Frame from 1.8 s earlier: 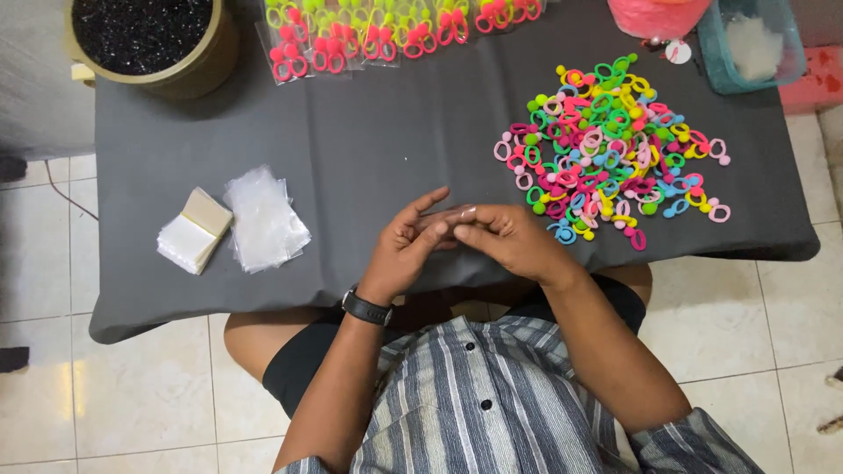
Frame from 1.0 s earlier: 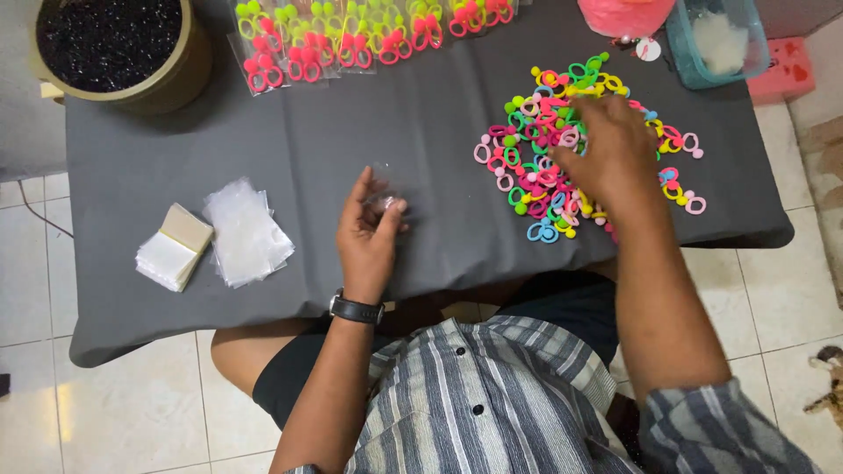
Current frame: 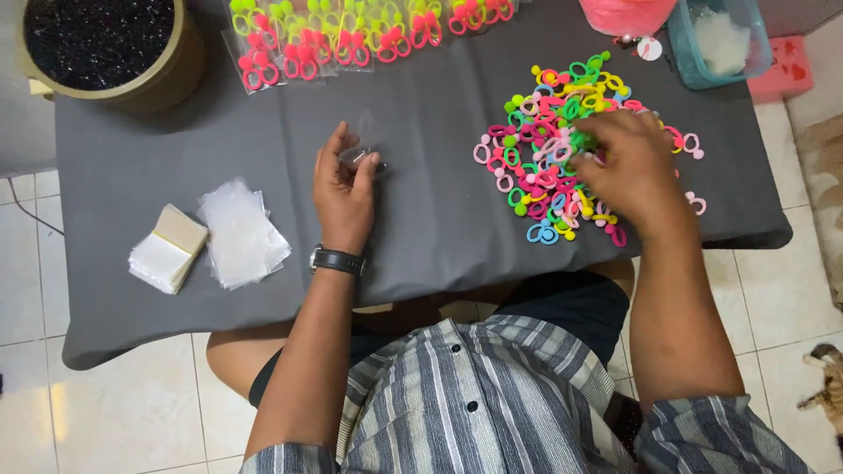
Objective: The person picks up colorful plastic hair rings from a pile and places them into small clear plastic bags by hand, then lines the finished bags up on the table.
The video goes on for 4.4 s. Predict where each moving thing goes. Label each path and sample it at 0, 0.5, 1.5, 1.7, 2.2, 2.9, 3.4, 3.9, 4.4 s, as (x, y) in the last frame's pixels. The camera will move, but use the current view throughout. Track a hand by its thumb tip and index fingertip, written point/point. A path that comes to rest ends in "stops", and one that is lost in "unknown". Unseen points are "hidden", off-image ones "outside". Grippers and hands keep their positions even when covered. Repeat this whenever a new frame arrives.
small clear plastic bag: (365, 149) (359, 145) (373, 148) (404, 168) (404, 179) (404, 180) (406, 173) stops
neon pink hair ring: hidden hidden (581, 133) (545, 126) (416, 155) (402, 186) (403, 186) (401, 181) (397, 181)
green and blue hair rings: (580, 142) (569, 119) hidden hidden hidden hidden hidden hidden hidden
left hand: (372, 158)/(344, 125) (371, 156)/(340, 124) (385, 164)/(354, 131) (411, 186)/(388, 149) (417, 191)/(388, 150) (425, 198)/(392, 156) (417, 196)/(393, 155) (410, 190)/(400, 159) (407, 190)/(397, 158)
right hand: (578, 158)/(573, 128) (574, 136)/(578, 106) (593, 142)/(594, 123) (562, 129)/(560, 113) (424, 158)/(421, 147) (416, 168)/(412, 156) (420, 181)/(419, 168) (415, 177)/(411, 169) (416, 184)/(413, 177)

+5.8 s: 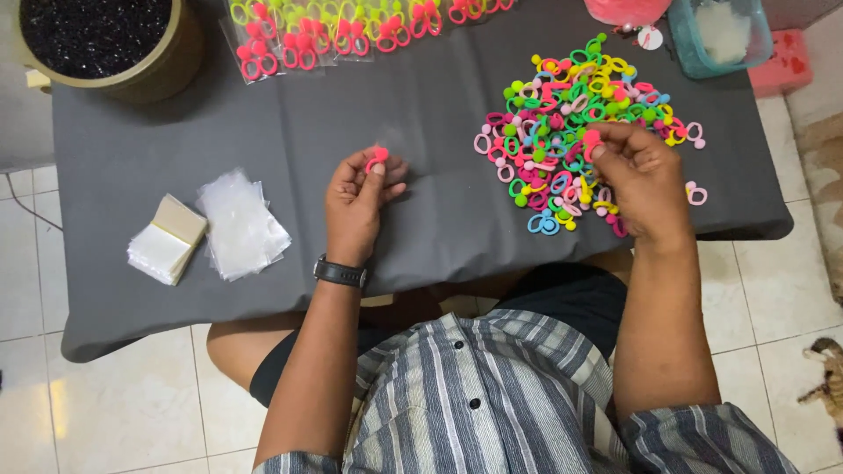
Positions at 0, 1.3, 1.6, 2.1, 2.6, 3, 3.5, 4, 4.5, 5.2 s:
small clear plastic bag: (385, 155) (414, 163) (414, 165) (407, 160) (380, 100) (348, 43) (331, 39) stops
neon pink hair ring: (377, 158) (401, 172) (400, 172) (392, 165) (368, 106) (342, 60) (325, 52) stops
neon pink hair ring: (590, 144) (426, 164) (422, 176) (409, 177) (387, 113) (359, 59) (342, 50) stops
small clear plastic bag: hidden hidden hidden hidden hidden hidden hidden hidden (237, 215) (266, 227)
left hand: (379, 166)/(379, 149) (401, 179)/(401, 154) (398, 178)/(398, 152) (391, 172)/(391, 148) (360, 176)/(335, 141) (355, 176)/(345, 148) (352, 176)/(348, 149) (357, 177)/(352, 151) (261, 220)/(238, 202) (269, 224)/(236, 193)
right hand: (594, 150)/(596, 124) (437, 168)/(426, 143) (434, 183)/(421, 160) (426, 177)/(417, 149) (401, 106)/(402, 104) (367, 44)/(371, 52) (353, 30)/(354, 36) (397, 171)/(389, 156) (413, 237)/(407, 230) (415, 239)/(409, 231)

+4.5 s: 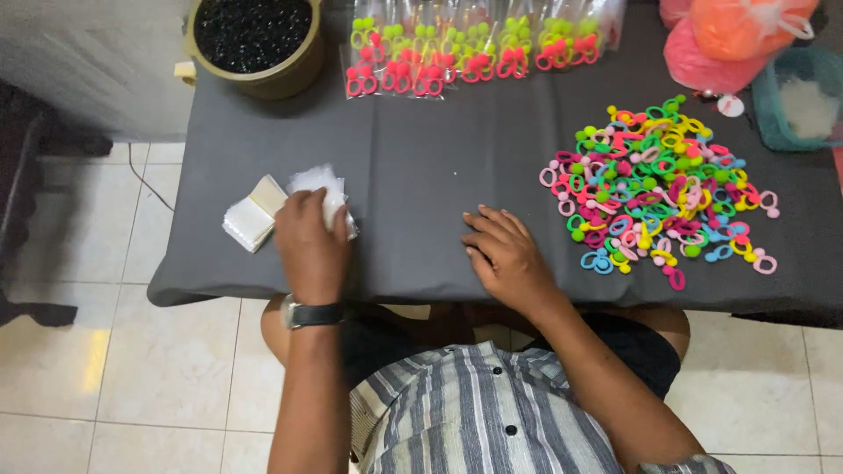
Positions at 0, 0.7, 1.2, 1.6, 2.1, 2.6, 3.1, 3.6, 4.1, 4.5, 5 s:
small clear plastic bag: (320, 200) (346, 212) (481, 239) (485, 238) (481, 235) (484, 232) (485, 219) (493, 214) (457, 191) (445, 160) (442, 162)
left hand: (338, 208)/(324, 189) (349, 210)/(329, 178) (478, 232)/(476, 219) (482, 234)/(476, 205) (480, 223)/(473, 204) (481, 219)/(477, 208) (484, 230)/(455, 175) (500, 243)/(487, 189) (467, 204)/(453, 166) (455, 171)/(437, 136) (453, 173)/(433, 139)
right hand: (468, 248)/(463, 242) (470, 251)/(465, 242) (497, 229)/(503, 205) (502, 224)/(511, 227) (500, 221)/(503, 219) (500, 218)/(504, 217) (494, 224)/(490, 220) (503, 216)/(485, 213) (485, 248)/(483, 211) (541, 461)/(438, 354) (499, 315)/(482, 277)

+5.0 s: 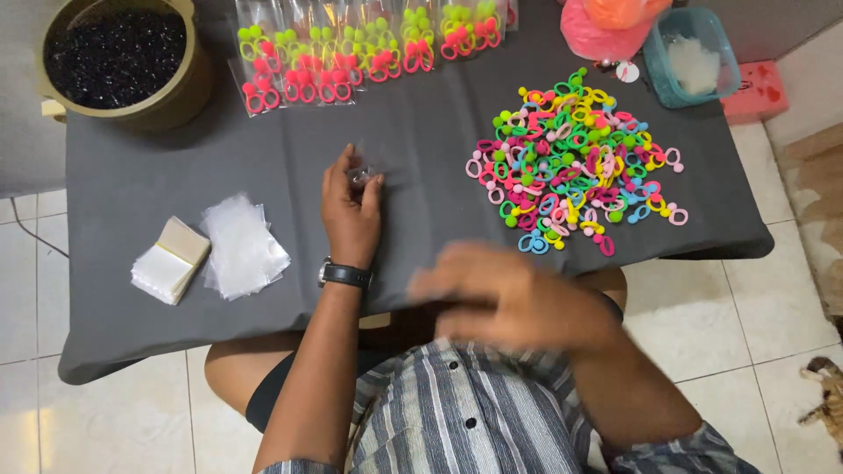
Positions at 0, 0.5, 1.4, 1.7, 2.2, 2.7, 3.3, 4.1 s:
right hand: (442, 328)/(417, 293) (581, 139)/(580, 113) (655, 127)/(655, 113) (648, 196)/(651, 179) (617, 147)/(615, 137) (629, 105)/(631, 102) (509, 186)/(508, 155) (591, 152)/(580, 136)

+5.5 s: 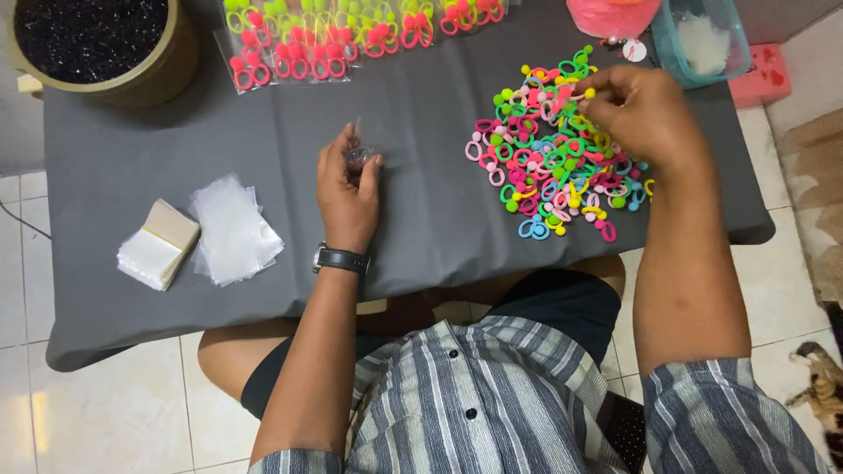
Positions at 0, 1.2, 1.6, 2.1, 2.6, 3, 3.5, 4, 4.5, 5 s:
small clear plastic bag: (361, 147) (362, 148) (361, 150) (364, 149) (364, 151) (370, 156) (375, 149) (380, 148) (381, 159) (383, 165)
neon pink hair ring: hidden hidden hidden (563, 161) (566, 143) (450, 126) (410, 152) (408, 117) (385, 153) (383, 168)
left hand: (372, 160)/(351, 127) (374, 158)/(350, 127) (375, 159)/(349, 128) (376, 161)/(350, 128) (378, 163)/(354, 129) (386, 167)/(356, 129) (385, 164)/(353, 127) (390, 169)/(359, 128) (388, 174)/(356, 133) (400, 183)/(371, 139)
right hand: (586, 104)/(579, 94) (556, 209)/(557, 190) (557, 205)/(561, 193) (575, 168)/(572, 159) (568, 148)/(575, 138) (458, 137)/(459, 116) (420, 151)/(413, 141) (412, 126)/(412, 110) (394, 154)/(384, 136) (386, 170)/(382, 153)

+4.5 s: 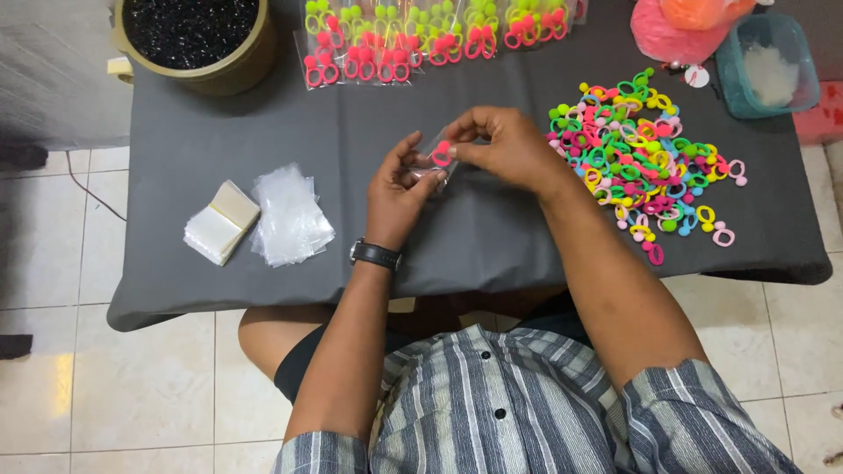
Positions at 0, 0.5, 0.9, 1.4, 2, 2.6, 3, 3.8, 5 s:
small clear plastic bag: (436, 159) (437, 166) (440, 167) (444, 160) (438, 158) (438, 159) (442, 165) (442, 166) (448, 174)
neon pink hair ring: (443, 154) (437, 168) (427, 172) (425, 166) (423, 165) (425, 163) (433, 171) stops
neon pink hair ring: hidden hidden hidden hidden hidden (659, 112) (480, 126) (447, 163) (452, 177)
left hand: (440, 175)/(414, 134) (451, 185)/(427, 141) (445, 182)/(427, 141) (433, 172)/(428, 147) (431, 166)/(429, 158) (427, 166)/(430, 152) (440, 177)/(439, 155) (443, 179)/(442, 160) (445, 178)/(445, 162)
right hand: (451, 155)/(444, 137) (441, 170)/(439, 154) (443, 169)/(437, 154) (573, 116)/(569, 105) (671, 132)/(662, 132) (654, 117)/(666, 104) (487, 126)/(488, 114) (456, 169)/(451, 155) (443, 163)/(453, 174)

